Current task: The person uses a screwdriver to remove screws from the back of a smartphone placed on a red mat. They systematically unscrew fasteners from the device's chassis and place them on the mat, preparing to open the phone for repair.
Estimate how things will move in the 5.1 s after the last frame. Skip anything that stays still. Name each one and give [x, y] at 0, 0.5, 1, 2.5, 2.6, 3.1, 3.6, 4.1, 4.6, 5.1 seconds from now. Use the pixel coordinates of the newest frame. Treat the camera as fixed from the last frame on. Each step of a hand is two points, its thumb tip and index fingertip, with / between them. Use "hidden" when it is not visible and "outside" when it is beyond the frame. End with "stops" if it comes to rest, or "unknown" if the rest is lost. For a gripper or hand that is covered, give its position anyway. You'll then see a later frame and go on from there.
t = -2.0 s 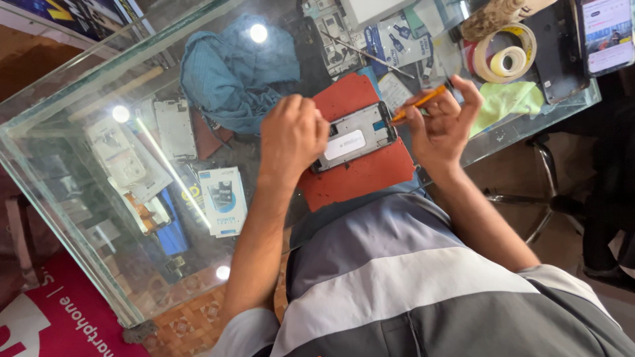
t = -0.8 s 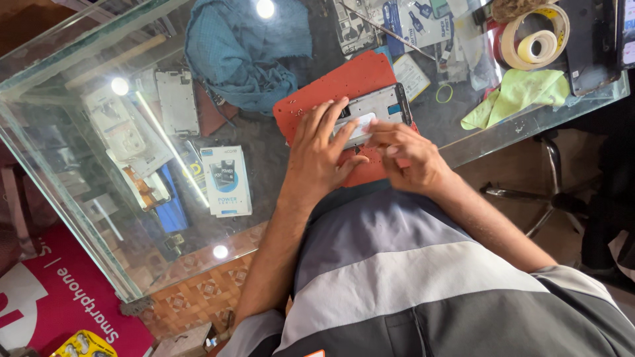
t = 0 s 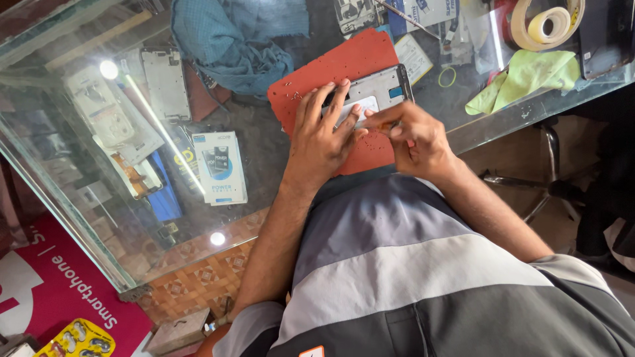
orange precision screwdriver: [387, 127] [384, 124] hidden [422, 86] [422, 86] [400, 101] [398, 103] [400, 102] [405, 90] [392, 102]
left hand: [362, 127]/[357, 105] [365, 129]/[357, 105] [365, 131]/[358, 108] [290, 94]/[285, 81] [289, 93]/[284, 81] [291, 98]/[287, 76] [278, 108]/[276, 85] [293, 111]/[283, 97] [384, 130]/[368, 100] [380, 132]/[365, 107]
right hand: [382, 125]/[397, 127] [376, 130]/[398, 120] [389, 122]/[405, 115] [407, 97]/[443, 75] [407, 97]/[443, 76] [394, 103]/[417, 93] [393, 105]/[410, 93] [393, 107]/[416, 95] [395, 98]/[421, 81] [393, 107]/[409, 92]

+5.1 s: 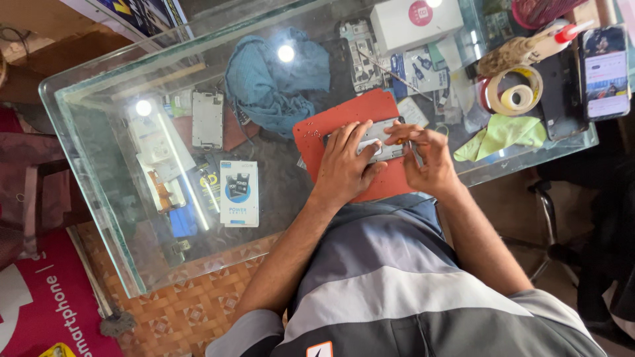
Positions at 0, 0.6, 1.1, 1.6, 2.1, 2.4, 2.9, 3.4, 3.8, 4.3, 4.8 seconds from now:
orange precision screwdriver: [401, 140] [406, 129] [410, 129] [408, 133] [399, 137] [395, 141] [384, 146] [386, 139] [387, 137] [389, 135] [394, 131]
smartphone with exposed grey chassis: [369, 143] [354, 145] [354, 145] [354, 145] [355, 143] [350, 148] [342, 151] stops
left hand: [388, 165]/[377, 143] [381, 151]/[378, 147] [306, 132]/[303, 122] [310, 133]/[305, 121] [389, 164]/[382, 130] [382, 165]/[379, 137] [375, 168]/[371, 141] [373, 165]/[369, 141] [372, 165]/[369, 142] [377, 162]/[365, 145] [378, 152]/[371, 145]
right hand: [401, 145]/[416, 131] [401, 137]/[427, 111] [404, 139]/[426, 119] [401, 143]/[423, 125] [389, 142]/[408, 128] [386, 145]/[405, 134] [383, 150]/[391, 141] [379, 145]/[389, 134] [378, 145]/[388, 127] [385, 141]/[394, 123] [391, 138]/[408, 116]

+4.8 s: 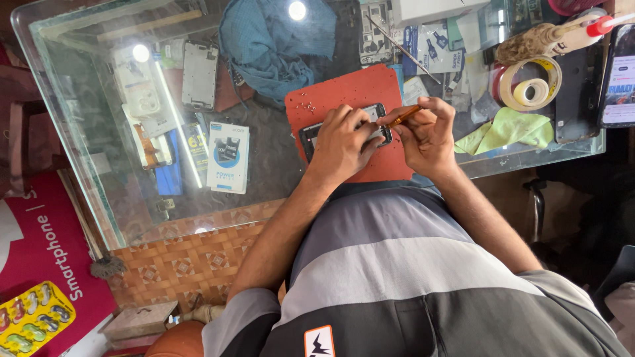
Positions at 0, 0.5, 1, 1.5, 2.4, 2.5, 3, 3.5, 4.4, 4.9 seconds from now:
orange precision screwdriver: [402, 117] [422, 121] [413, 107] [388, 97] [365, 109] [365, 113] [368, 103] [368, 101] [369, 102] [390, 87]
left hand: [382, 138]/[375, 130] [338, 113]/[341, 107] [320, 106]/[319, 89] [358, 157]/[332, 109] [318, 106]/[308, 90] [312, 106]/[309, 93] [294, 111]/[299, 89] [305, 112]/[297, 99] [296, 132]/[305, 110] [315, 121]/[316, 107]
right hand: [398, 124]/[420, 102] [409, 131]/[444, 110] [401, 115]/[431, 103] [379, 106]/[404, 93] [367, 117]/[367, 107] [363, 121]/[366, 109] [359, 109]/[370, 89] [362, 108]/[368, 90] [365, 111]/[376, 86] [380, 98]/[407, 67]

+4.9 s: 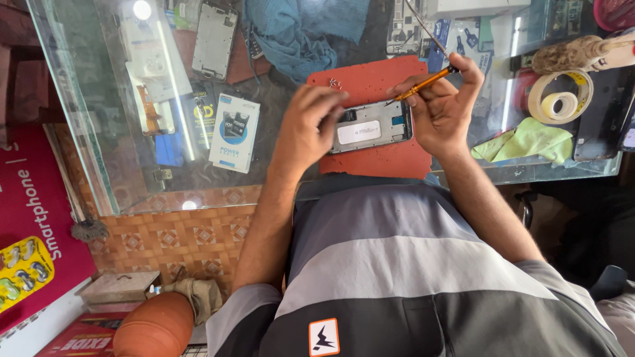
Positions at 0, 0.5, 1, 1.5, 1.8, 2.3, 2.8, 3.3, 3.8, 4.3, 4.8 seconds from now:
orange precision screwdriver: [425, 84] [434, 83] [429, 90] [427, 92] [425, 94] [421, 98] [420, 100] [421, 100] [423, 97] [421, 96] [410, 101]
left hand: [340, 109]/[344, 94] [358, 109]/[358, 103] [333, 87]/[331, 76] [363, 102]/[368, 83] [405, 111]/[413, 87] [415, 107]/[414, 93] [414, 108]/[412, 95] [412, 114]/[406, 89] [397, 153]/[378, 113] stops
right hand: [411, 94]/[449, 65] [416, 94]/[464, 66] [415, 98]/[449, 88] [411, 98]/[443, 93] [413, 101]/[442, 96] [516, 114]/[586, 67] [426, 83]/[458, 12] [417, 98]/[443, 91] [417, 101]/[436, 93] [406, 98]/[434, 84] [409, 103]/[423, 92]

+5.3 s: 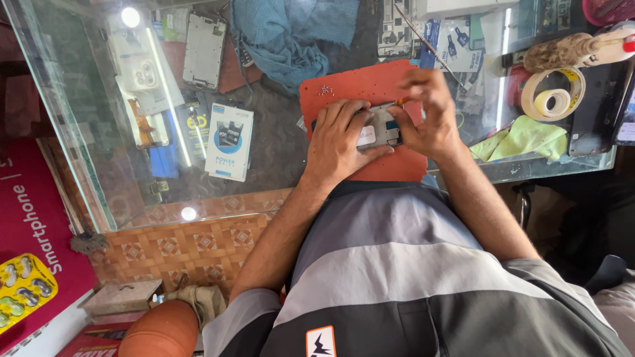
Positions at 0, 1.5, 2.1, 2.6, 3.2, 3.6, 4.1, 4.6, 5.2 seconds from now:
orange precision screwdriver: [405, 99] [444, 89] [421, 95] [418, 97] [413, 100] [411, 100] [416, 93] [427, 89] [454, 82]
left hand: [389, 154]/[370, 115] [389, 115]/[391, 109] [340, 95]/[335, 94] [348, 100]/[349, 95] [388, 110]/[393, 100] [386, 112]/[390, 102] [386, 111]/[390, 100] [387, 111]/[391, 101] [389, 110]/[392, 106]
right hand: [397, 103]/[411, 88] [430, 95]/[472, 71] [414, 101]/[439, 82] [406, 99]/[433, 87] [413, 99]/[432, 86] [413, 100]/[426, 87] [409, 98]/[434, 71] [411, 97]/[446, 68] [435, 91]/[485, 65]

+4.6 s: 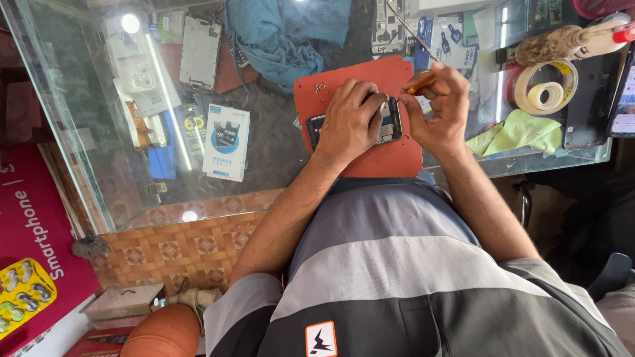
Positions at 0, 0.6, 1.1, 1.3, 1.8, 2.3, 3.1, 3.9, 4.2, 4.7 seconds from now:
orange precision screwdriver: [419, 85] [446, 78] [443, 121] [435, 123] [413, 135] [417, 128] [412, 127] [417, 124] [460, 107] [460, 108]
left hand: [380, 109]/[384, 98] [383, 107]/[385, 104] [391, 93]/[389, 86] [360, 83]/[356, 80] [362, 118]/[358, 99] [391, 143]/[382, 110] [391, 141]/[381, 111] [392, 141]/[384, 114] [394, 135]/[395, 132] [400, 129]/[398, 122]
right hand: [404, 94]/[436, 64] [428, 87]/[475, 60] [429, 127]/[472, 110] [421, 130]/[459, 116] [403, 138]/[427, 136] [399, 129]/[422, 121] [406, 133]/[426, 121] [409, 131]/[439, 113] [441, 117]/[488, 97] [442, 116]/[488, 96]

